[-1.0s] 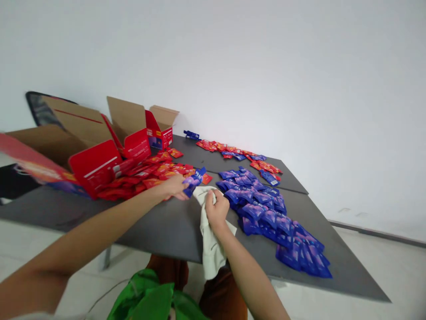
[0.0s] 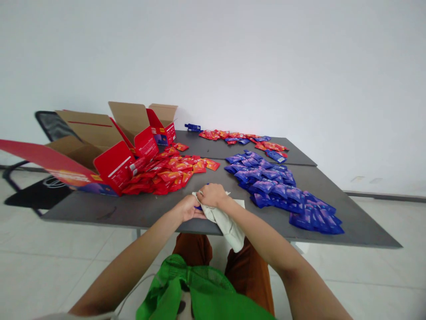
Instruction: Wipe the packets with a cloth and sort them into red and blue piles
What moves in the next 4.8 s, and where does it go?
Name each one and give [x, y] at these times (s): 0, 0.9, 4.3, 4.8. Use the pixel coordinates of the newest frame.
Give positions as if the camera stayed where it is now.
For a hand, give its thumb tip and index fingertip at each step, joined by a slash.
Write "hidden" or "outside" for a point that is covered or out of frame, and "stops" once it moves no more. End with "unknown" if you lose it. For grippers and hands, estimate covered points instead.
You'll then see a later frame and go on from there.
white cloth: [225, 220] [211, 214] [236, 201] [238, 227]
blue packet: [210, 200] [220, 193] hidden hidden
blue packet: [230, 140] [230, 140] [226, 134] [218, 186]
right hand: [199, 191]/[204, 193] [188, 194]/[192, 196] [239, 198]/[237, 204] [236, 199]/[239, 206]

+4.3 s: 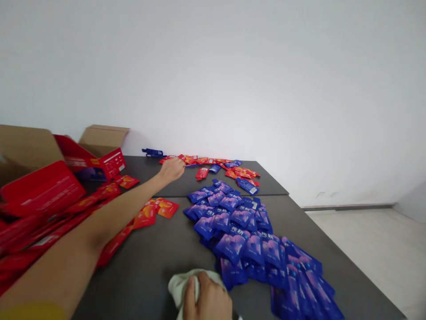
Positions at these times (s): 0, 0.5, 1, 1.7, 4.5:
white cloth: [190, 286] outside outside outside outside
blue packet: [188, 165] [162, 259] [164, 278] outside [139, 265]
left hand: [184, 168]/[183, 168] [133, 291]/[136, 289] outside outside [123, 295]/[131, 287]
right hand: [195, 279]/[192, 290] [188, 289]/[195, 295] outside/[116, 305] [126, 293]/[144, 273] [93, 316]/[112, 298]

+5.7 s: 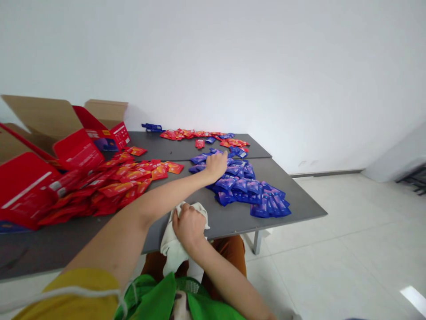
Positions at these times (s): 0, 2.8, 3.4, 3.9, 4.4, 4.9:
white cloth: [178, 238] [183, 243] [181, 240] [188, 236] [191, 240] [191, 229]
red packet: [200, 143] hidden [165, 203] [172, 207] [175, 210] [181, 205]
left hand: [226, 161]/[226, 158] [146, 211]/[167, 205] [148, 215]/[164, 206] [153, 216]/[170, 204] unknown
right hand: [179, 212]/[185, 213] [167, 207]/[175, 203] [160, 209]/[173, 204] [164, 222]/[175, 215] [171, 226]/[180, 221] [192, 193]/[199, 204]

